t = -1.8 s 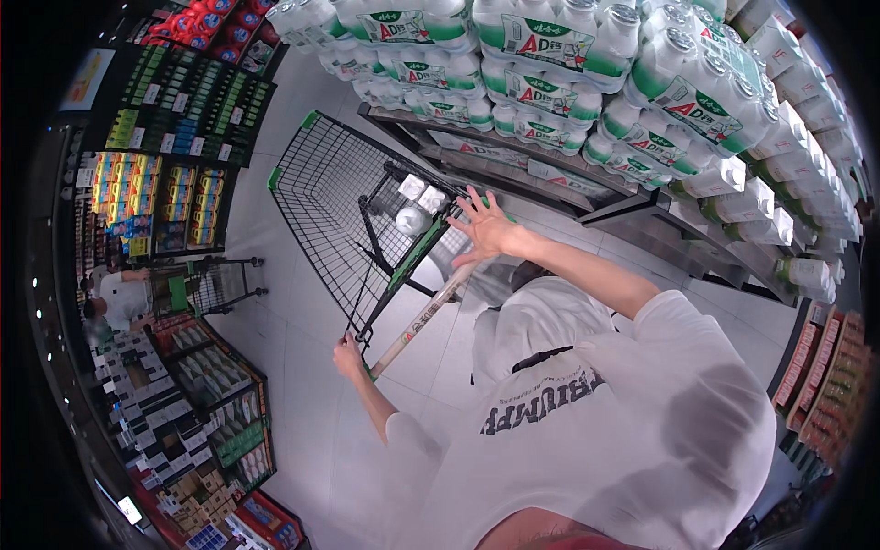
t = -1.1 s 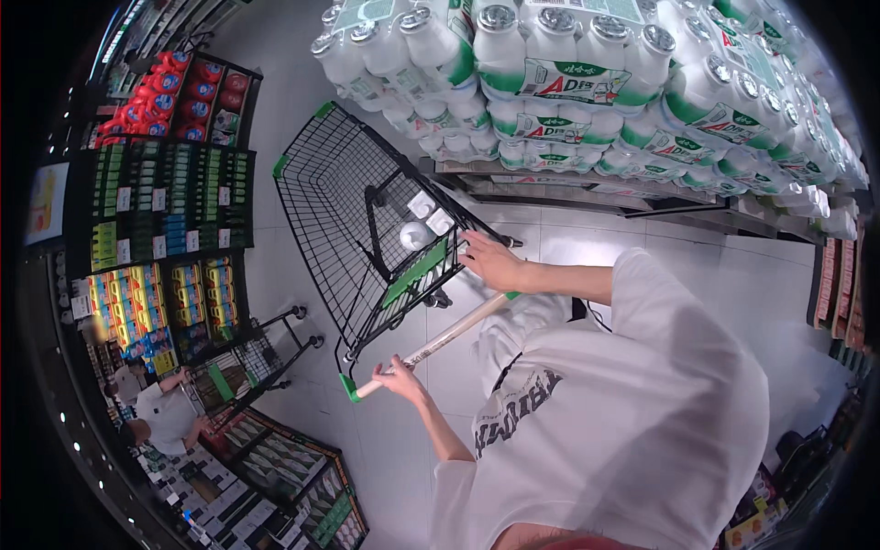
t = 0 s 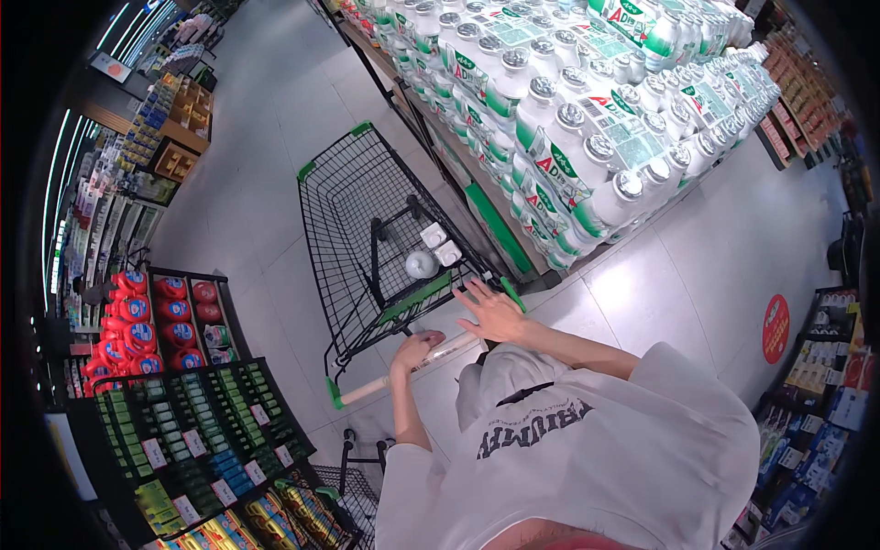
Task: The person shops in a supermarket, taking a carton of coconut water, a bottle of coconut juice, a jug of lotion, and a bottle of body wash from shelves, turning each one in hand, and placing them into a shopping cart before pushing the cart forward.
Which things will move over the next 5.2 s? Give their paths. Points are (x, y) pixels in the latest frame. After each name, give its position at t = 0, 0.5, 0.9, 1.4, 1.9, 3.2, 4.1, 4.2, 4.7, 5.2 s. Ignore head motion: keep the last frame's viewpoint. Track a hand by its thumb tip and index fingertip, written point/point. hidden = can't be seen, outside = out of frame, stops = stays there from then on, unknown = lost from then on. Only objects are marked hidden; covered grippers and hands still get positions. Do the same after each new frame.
shopping cart with green trim: (388, 247) (358, 193) (338, 165) (317, 139) (307, 114) (313, 103) stops
yellow-capped coconut juice bottle: hidden hidden (391, 35) (391, 35) (391, 35) (429, 53) (368, 45) (373, 55) (379, 71) (377, 67)
left hand: (440, 337)/(439, 336) (398, 264)/(396, 267) (358, 208)/(354, 212) (325, 161)/(325, 164) (333, 138)/(336, 139) (322, 115)/(323, 120) (333, 77)/(369, 71) (337, 77)/(371, 73) (354, 63)/(371, 75) (349, 64)/(363, 63)
right hand: (461, 324)/(458, 290) (420, 246)/(418, 217) (389, 196)/(384, 172) (374, 149)/(370, 138) (361, 100)/(362, 93) (419, 37)/(438, 27) outside (376, 8)/(375, 5) (400, 24)/(393, 18) (401, 20)/(396, 13)

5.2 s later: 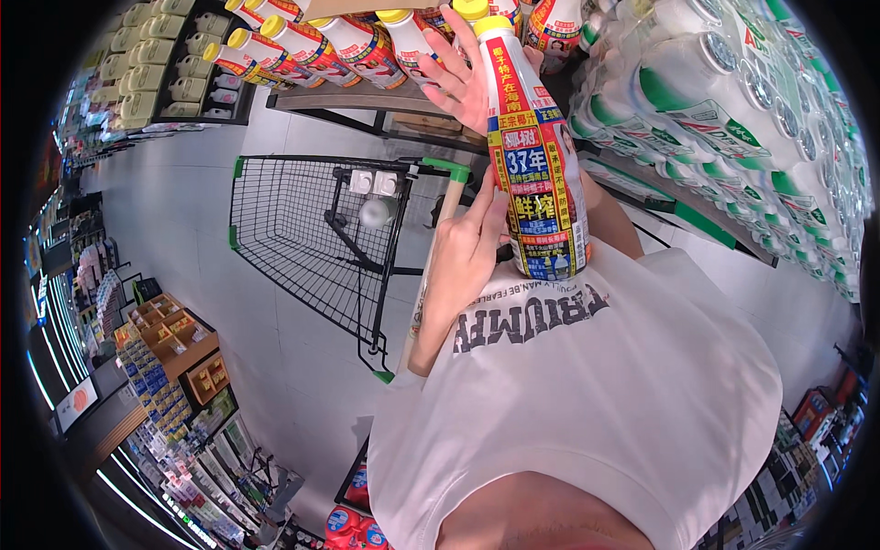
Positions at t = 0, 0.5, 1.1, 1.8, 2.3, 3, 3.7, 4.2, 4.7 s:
yellow-capped coconut juice bottle: (531, 162) (531, 152) (492, 155) (493, 160) (489, 185) (485, 192) (557, 258) (554, 292) (542, 285)
left hand: (497, 205)/(488, 170) (495, 189)/(488, 162) (462, 165)/(495, 158) (512, 167)/(549, 183) (495, 172)/(534, 180) (485, 178)/(528, 184) (459, 310)/(481, 225) (495, 348)/(483, 254) (493, 352)/(457, 262)
right hand: (545, 41)/(445, 12) (529, 33)/(440, 16) (450, 62)/(443, 66) (432, 80)/(415, 75) (396, 114)/(433, 77) (399, 141)/(423, 72) (663, 231)/(665, 204) (637, 313)/(633, 276) (634, 288)/(630, 253)

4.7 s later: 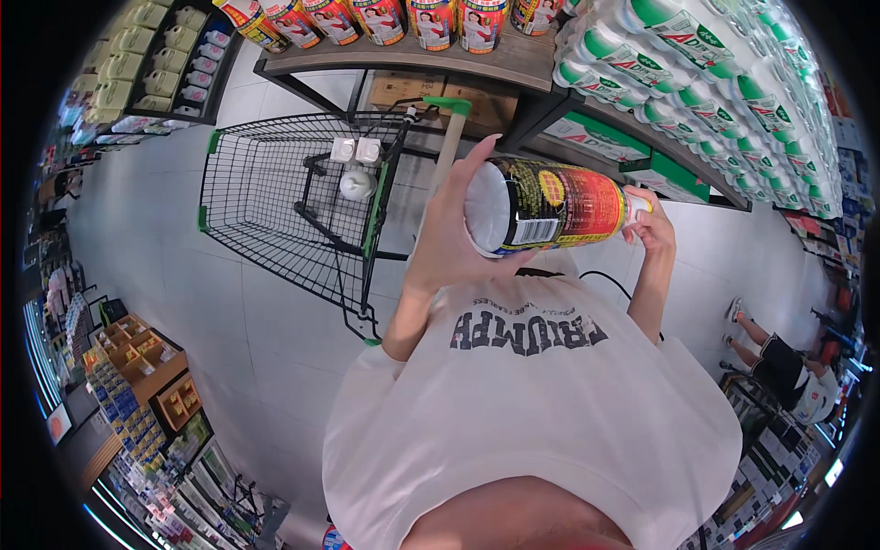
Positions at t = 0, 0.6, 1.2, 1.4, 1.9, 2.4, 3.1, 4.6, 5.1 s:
shopping cart with green trim: (311, 203) (311, 203) (311, 203) (306, 205) (313, 188) (308, 190) (305, 186) (316, 168) (316, 168)
yellow-capped coconut juice bottle: (553, 206) (500, 168) (303, 233) (313, 243) (360, 225) (359, 216) (356, 197) stops
yellow-capped coconut juice bottle: (481, 23) (481, 23) (481, 23) (481, 23) (481, 23) (481, 23) (481, 23) (523, 67) (522, 97)
left hand: (530, 251)/(492, 137) (506, 232)/(381, 104) (297, 231)/(312, 226) (305, 233)/(315, 235) (358, 216)/(359, 220) (353, 208)/(357, 201) (345, 191)/(337, 187) (533, 163)/(518, 104) (519, 154)/(504, 117)
right hand: (635, 213)/(624, 187) (596, 218)/(564, 205) (350, 266)/(374, 277) (398, 216)/(404, 208) (422, 201)/(436, 193) (421, 203)/(433, 197) (405, 171)/(415, 172) outside outside

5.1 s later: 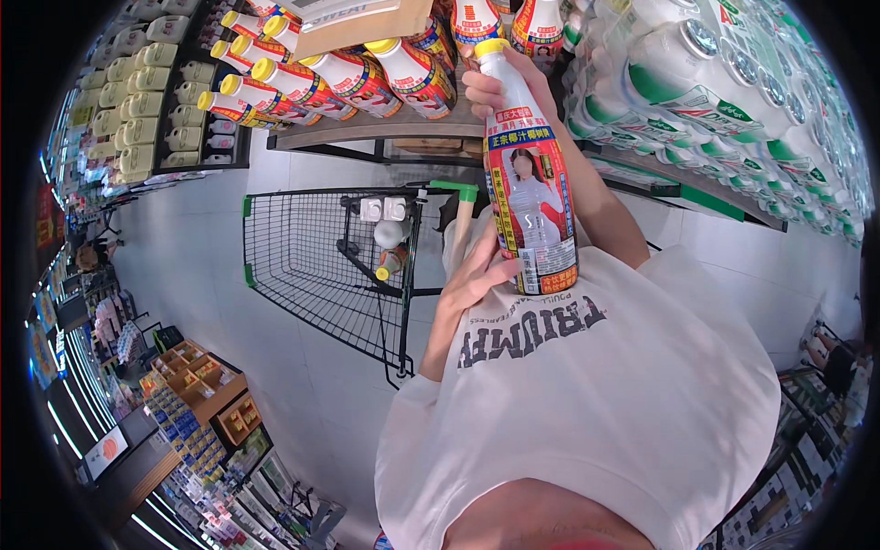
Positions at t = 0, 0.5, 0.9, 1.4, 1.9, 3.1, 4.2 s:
yellow-capped coconut juice bottle: (527, 179) (535, 183) (539, 175) (538, 174) (533, 173) (490, 196) (525, 277)
left hand: (519, 265)/(510, 203) (499, 245)/(500, 204) (505, 208)/(522, 199) (510, 211)/(522, 215) (492, 205)/(522, 210) (477, 215)/(521, 213) (458, 366)/(415, 280)
right hand: (508, 49)/(469, 58) (512, 61)/(452, 58) (525, 52)/(445, 34) (517, 57)/(444, 38) (518, 54)/(443, 44) (420, 62)/(404, 67) (647, 216)/(621, 191)

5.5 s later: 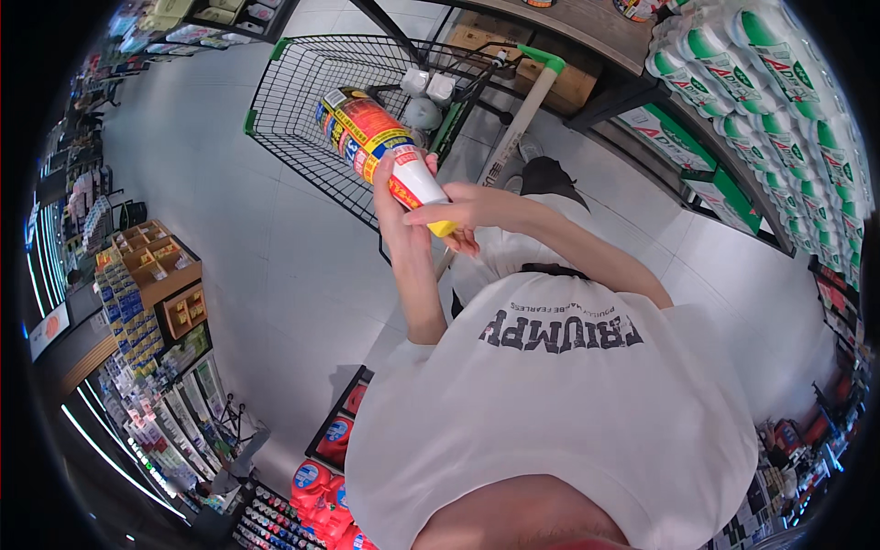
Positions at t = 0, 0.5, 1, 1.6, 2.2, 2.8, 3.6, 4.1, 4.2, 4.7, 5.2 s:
shopping cart with green trim: (364, 121) (364, 121) (364, 121) (364, 121) (308, 98) (271, 89) (230, 86) (212, 88) (206, 90) (187, 87) (173, 92)
yellow-capped coconut juice bottle: (382, 151) (378, 170) (404, 174) (338, 155) stops
left hand: (388, 156)/(404, 150) (377, 150)/(381, 155) (396, 162)/(402, 164) (375, 164)/(382, 174) (332, 158)/(327, 159) (280, 151)/(278, 159) (233, 156)/(231, 165) (209, 139)/(212, 147) (204, 135)/(207, 143) (182, 125)/(184, 131) (167, 121)/(169, 129)
right hand: (416, 224)/(436, 234) (478, 161)/(486, 138) (487, 182)/(493, 153) (479, 188)/(474, 148) (389, 137)/(374, 111) (453, 141)/(461, 140) (301, 46)/(305, 39) (272, 38)/(284, 34) (258, 32)/(273, 32) (224, 28)/(233, 31) (195, 37)/(204, 35)

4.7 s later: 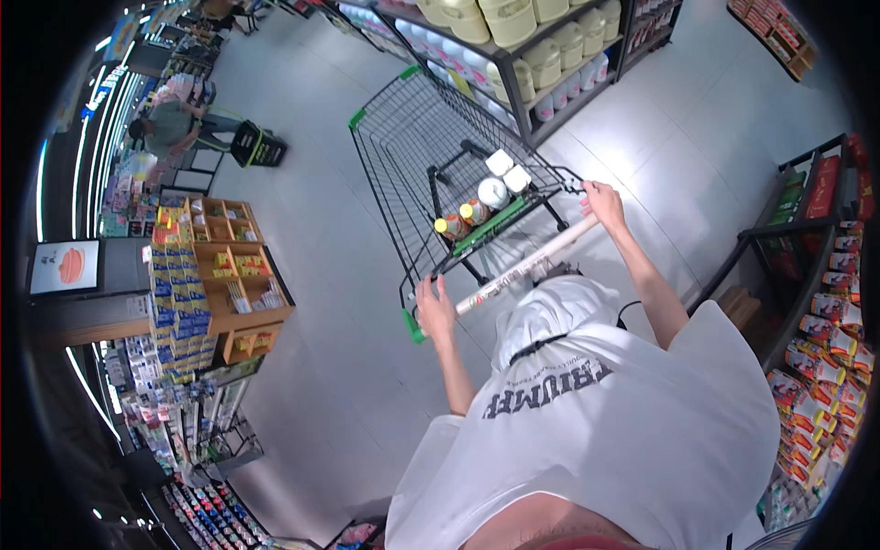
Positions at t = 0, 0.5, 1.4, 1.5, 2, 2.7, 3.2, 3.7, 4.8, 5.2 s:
shopping cart with green trim: (447, 186) (398, 148) (357, 101) (345, 102) (357, 90) stops
yellow-capped coconut juice bottle: (451, 227) (451, 227) (378, 159) (367, 162) (373, 150) (361, 128) stops
pale yellow pump jug: (509, 18) (509, 18) (509, 18) (509, 18) (509, 18) (491, 18) (481, 24) (453, 51) (497, 108) (479, 123)
left hand: (440, 280)/(428, 277) (391, 221)/(381, 226) (376, 160)/(369, 168) (374, 163)/(363, 169) (370, 168)/(362, 169) (346, 133)/(343, 140) (384, 34)/(393, 29) (478, 32)/(503, 43) (449, 112)/(457, 128) (423, 121)/(437, 128)
right hand: (584, 180)/(581, 187) (507, 114)/(515, 121) (454, 95)/(462, 89) (450, 95)/(456, 89) (439, 86)/(446, 84) (488, 6)/outside (455, 15)/(471, 21) (434, 13)/(451, 21) (520, 38)/(521, 35) (503, 71)/(511, 69)

